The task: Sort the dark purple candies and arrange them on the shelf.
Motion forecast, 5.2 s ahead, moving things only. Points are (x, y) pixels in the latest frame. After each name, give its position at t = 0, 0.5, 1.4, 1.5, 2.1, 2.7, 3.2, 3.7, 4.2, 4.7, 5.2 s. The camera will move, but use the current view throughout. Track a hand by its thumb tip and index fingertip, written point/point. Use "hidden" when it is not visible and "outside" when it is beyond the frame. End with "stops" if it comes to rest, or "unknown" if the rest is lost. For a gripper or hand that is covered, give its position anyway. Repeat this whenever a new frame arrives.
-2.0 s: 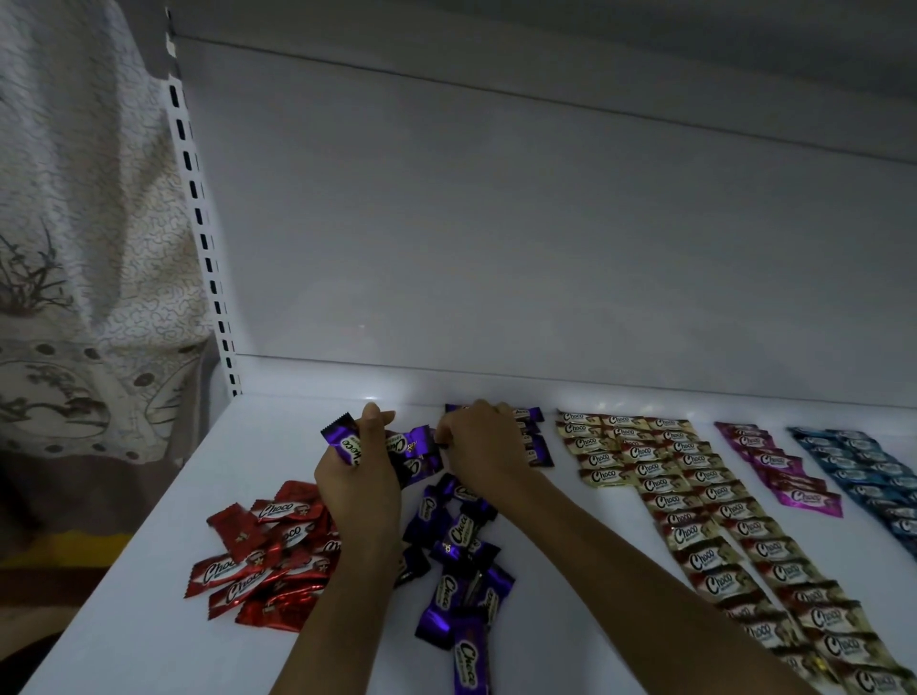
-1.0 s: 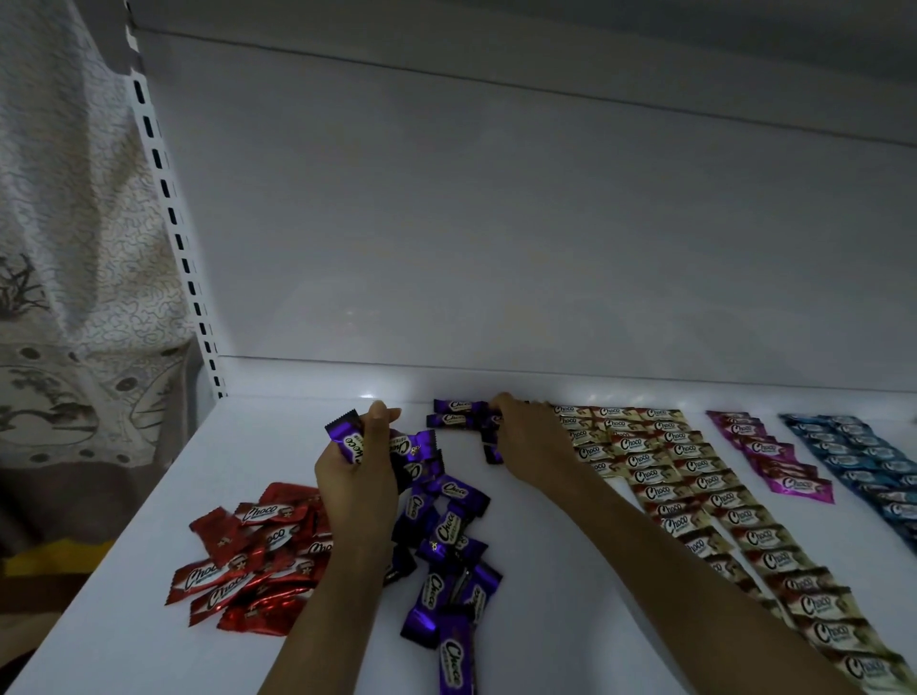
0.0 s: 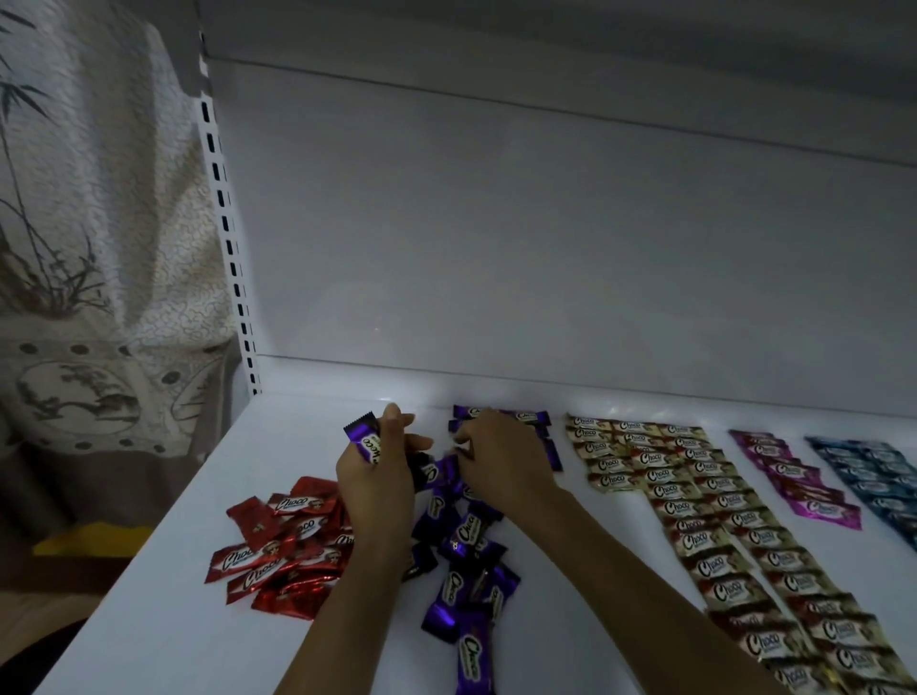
bunch of purple candies: (375, 444) (370, 444) (416, 450) (425, 450) (455, 494) (513, 533) (457, 534) (489, 530) (529, 557) (493, 550) (484, 536)
purple Choco candy: hidden hidden (526, 462) (552, 472) (537, 498) (543, 493) stops
purple Choco candy: hidden hidden hidden hidden hidden (563, 489) (550, 515) (553, 513) stops
purple Choco candy: hidden hidden hidden hidden hidden hidden hidden hidden hidden (600, 515) (561, 564)
left hand: (384, 408)/(405, 419) (378, 409)/(403, 421) (434, 416)/(459, 439) (447, 416)/(470, 443) (454, 450)/(469, 481) (542, 478)/(550, 487) (444, 471)/(465, 482) (473, 472)/(505, 469) (532, 486)/(563, 500) (504, 524)/(490, 496) (492, 509)/(494, 490)
right hand: (452, 443)/(456, 438) (468, 461)/(456, 461) (538, 455)/(531, 453) (557, 464)/(554, 461) (556, 509)/(528, 483) (577, 481)/(573, 486) (566, 506)/(580, 493) (557, 504)/(549, 484) (541, 550)/(527, 545) (619, 517)/(599, 489) (561, 567)/(560, 522)

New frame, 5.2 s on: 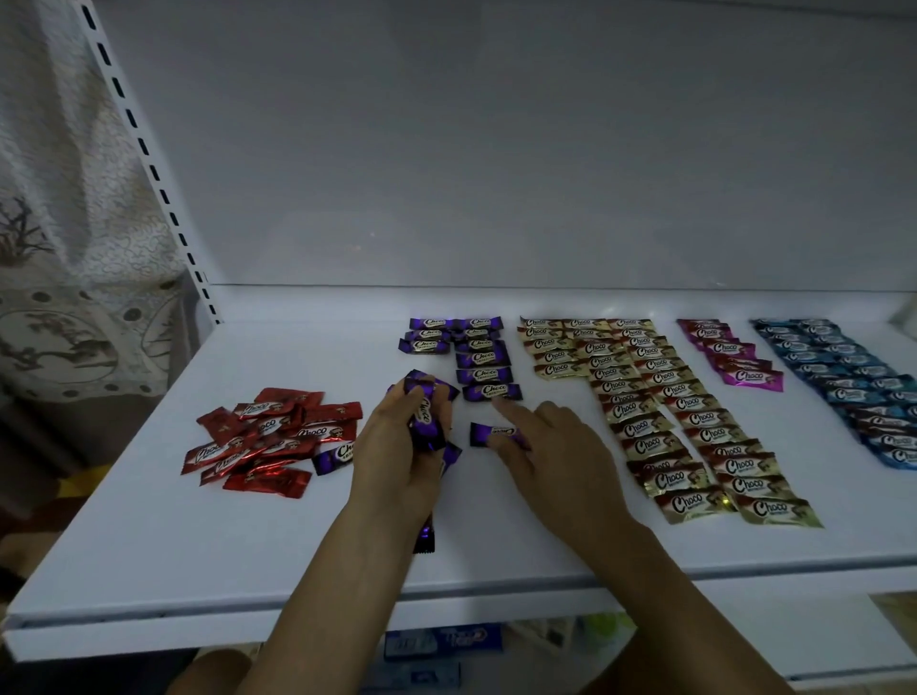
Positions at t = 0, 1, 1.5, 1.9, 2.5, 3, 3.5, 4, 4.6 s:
bunch of purple candies: (424, 416) (450, 426) hidden hidden hidden hidden hidden hidden hidden
bunch of purple candies: (402, 429) (402, 429) (402, 429) (402, 429) (402, 429) (402, 429) (391, 439) (427, 446) (416, 427)
purple Choco candy: (497, 436) (494, 404) stops
purple Choco candy: hidden (456, 401) (500, 445) (496, 420) stops
purple Choco candy: hidden hidden hidden (431, 432) (496, 450) (489, 445) stops
left hand: (428, 392)/(433, 378) (457, 393)/(445, 376) (425, 373)/(430, 373) (425, 379)/(434, 345) (445, 429)/(441, 429) (468, 529)/(424, 439) (452, 487)/(413, 405) (467, 443)/(419, 369) (432, 438)/(425, 412)
right hand: (494, 435)/(496, 401) (500, 379)/(485, 379) (512, 425)/(497, 409) (520, 443)/(489, 422) (507, 446)/(501, 436) (497, 411)/(502, 397) (416, 375)/(410, 364) (427, 383)/(407, 370) (498, 451)/(495, 430)

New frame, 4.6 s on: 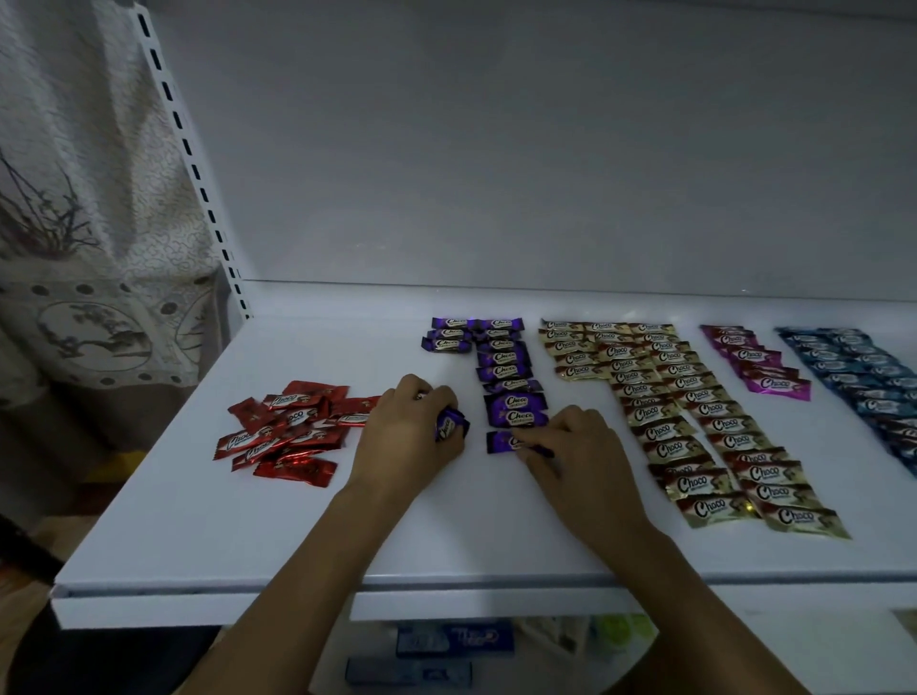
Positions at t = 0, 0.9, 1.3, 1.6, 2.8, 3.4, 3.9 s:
bunch of purple candies: (441, 421) (302, 378) (328, 399) (357, 406) (334, 389) (319, 403) (323, 406)
purple Choco candy: hidden (423, 436) (441, 410) (451, 393) (434, 355) stops
purple Choco candy: hidden (346, 410) (378, 435) (408, 454) (395, 439) (393, 421) (451, 402)
left hand: (454, 435)/(448, 409) (316, 338)/(323, 345) (362, 366)/(362, 363) (395, 385)/(397, 372) (373, 377)/(379, 367) (348, 367)/(369, 364) (357, 368)/(370, 364)
right hand: (519, 449)/(516, 428) (402, 428)/(403, 394) (438, 427)/(429, 363) (455, 393)/(442, 351) (446, 367)/(428, 340) (395, 435)/(398, 417) (460, 382)/(439, 368)

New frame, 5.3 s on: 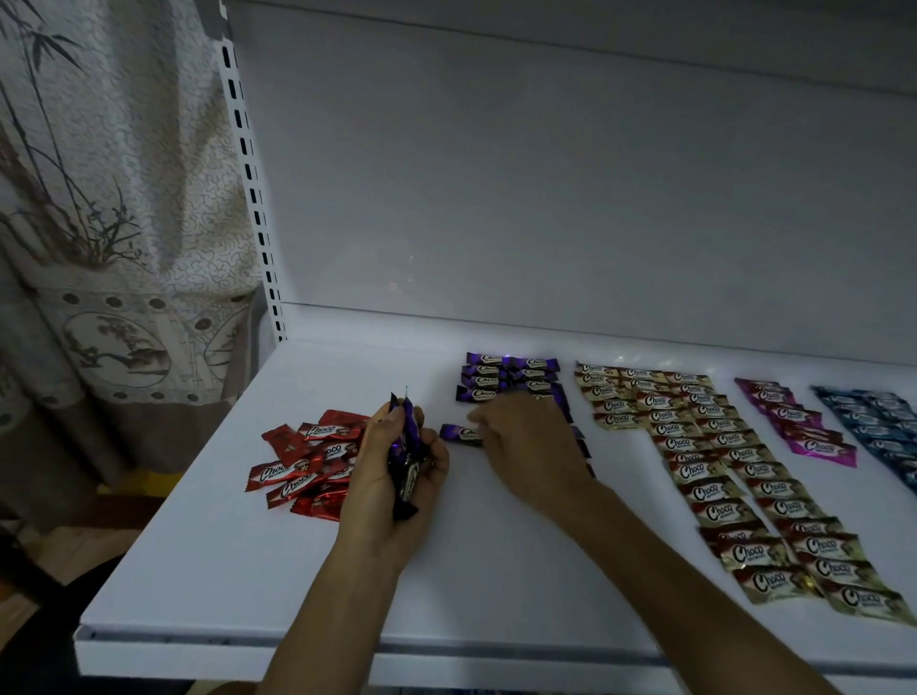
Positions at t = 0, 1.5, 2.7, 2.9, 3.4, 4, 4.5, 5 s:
bunch of purple candies: (407, 454) (411, 451) (412, 459) (411, 460) (414, 462) (430, 465) (458, 461) (448, 463)
purple Choco candy: (467, 436) (478, 407) (486, 411) stops
purple Choco candy: hidden hidden (478, 465) (466, 447) (485, 425) stops
purple Choco candy: hidden hidden hidden hidden hidden hidden (484, 458) (502, 439)
left hand: (405, 411)/(417, 403) (415, 408)/(426, 403) (423, 417)/(420, 408) (422, 419)/(420, 407) (420, 418)/(422, 405) (440, 420)/(446, 409) (503, 469)/(482, 410) (478, 446)/(488, 435)
right hand: (481, 420)/(463, 408) (487, 413)/(475, 394) (523, 481)/(490, 459) (479, 485)/(454, 466) (490, 459)/(473, 428) (539, 444)/(531, 417) (493, 439)/(492, 419) (521, 419)/(517, 393)

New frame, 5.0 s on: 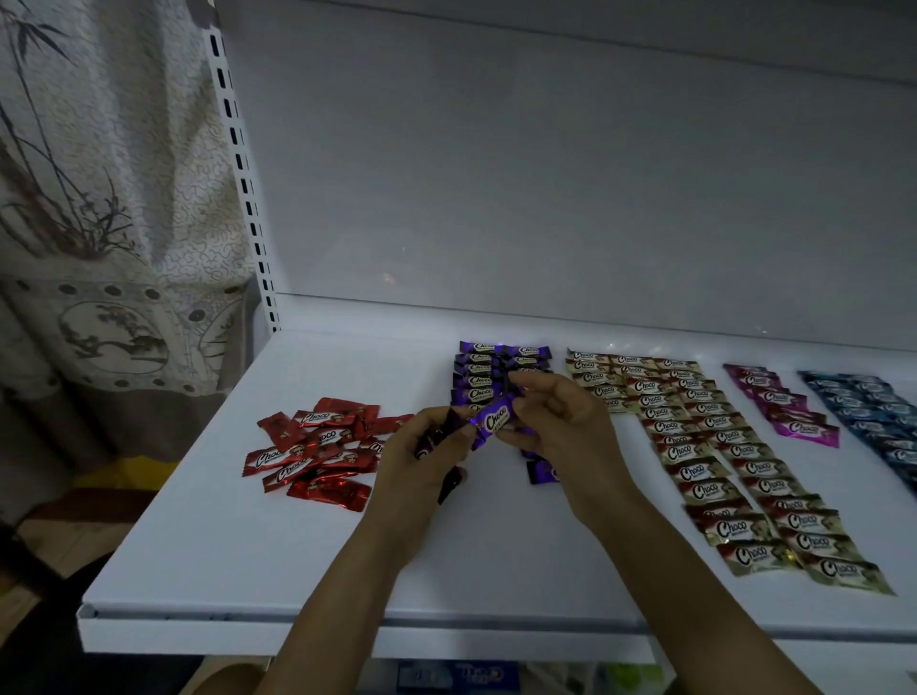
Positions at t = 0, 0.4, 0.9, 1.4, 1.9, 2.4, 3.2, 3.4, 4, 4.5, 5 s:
bunch of purple candies: (440, 446) (401, 433) (400, 433) (426, 440) (430, 440) (447, 451) (401, 444) (402, 441) (427, 451) (438, 494) (417, 511)
purple Choco candy: (491, 420) (478, 438) (475, 478) (483, 429) stops
purple Choco candy: hidden hidden hidden hidden hidden (456, 441) (493, 444) (482, 453) hidden hidden (488, 446)
purple Choco candy: hidden hidden hidden hidden hidden hidden hidden hidden (444, 457) (500, 455) (476, 478)
left hand: (470, 429)/(479, 418) (425, 407)/(423, 390) (422, 403)/(419, 388) (455, 423)/(451, 394) (459, 417)/(459, 393) (489, 448)/(465, 387) (429, 410)/(423, 392) (427, 411)/(422, 395) (431, 405)/(435, 384) (448, 452)/(435, 416) (417, 453)/(417, 429)
right hand: (511, 402)/(507, 378) (492, 430)/(486, 420) (528, 480)/(499, 464) (493, 487)/(477, 464) (543, 476)/(532, 448) (514, 429)/(509, 415) (501, 431)/(505, 423) (491, 443)/(504, 413) (435, 492)/(446, 449) (508, 460)/(497, 447) (481, 469)/(496, 483)

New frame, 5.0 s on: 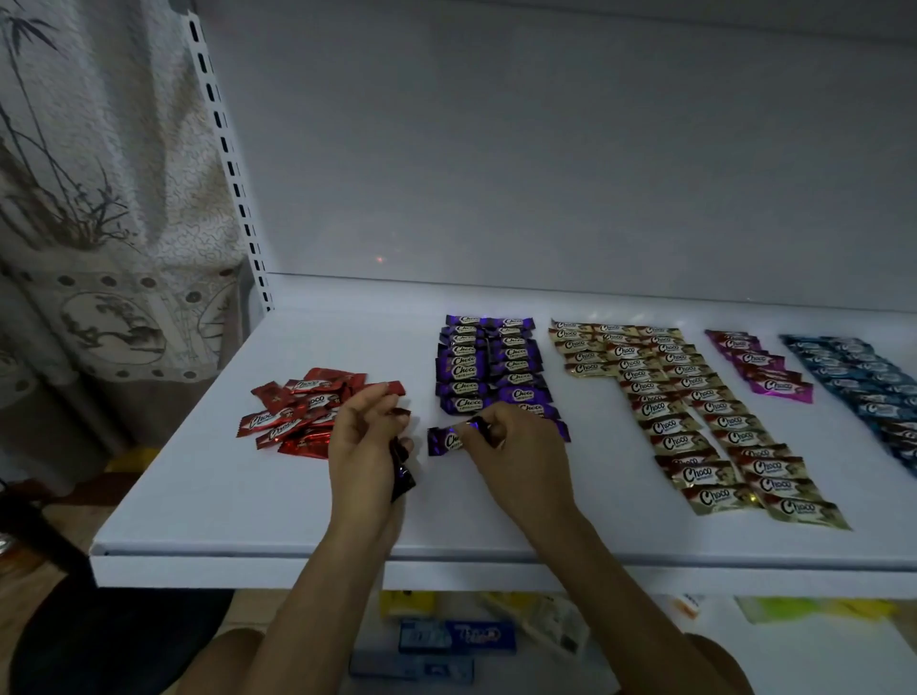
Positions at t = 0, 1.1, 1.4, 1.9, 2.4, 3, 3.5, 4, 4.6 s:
purple Choco candy: hidden (414, 437) (463, 441) (480, 495) (464, 450) (495, 456) (495, 456) (495, 456) hidden
purple Choco candy: hidden (396, 469) (394, 463) (406, 481) (405, 482) (536, 432) (538, 451) (545, 455) (545, 455)
pile of red candies: (301, 411) (301, 411) (301, 411) (301, 411) (301, 411) (301, 411) (301, 411) (342, 412) (351, 396)
left hand: (396, 410)/(394, 386) (408, 418)/(403, 372) (395, 409)/(399, 377) (408, 421)/(422, 388) (403, 417)/(417, 390) (474, 432)/(492, 404) (477, 474)/(482, 446) (378, 476)/(340, 356) (341, 397)/(346, 378)
right hand: (458, 424)/(472, 437) (422, 440)/(419, 434) (475, 436)/(465, 414) (510, 479)/(484, 462) (488, 455)/(463, 425) (545, 437)/(538, 427) (540, 446)/(556, 416) (391, 420)/(376, 384) (358, 389)/(345, 384)

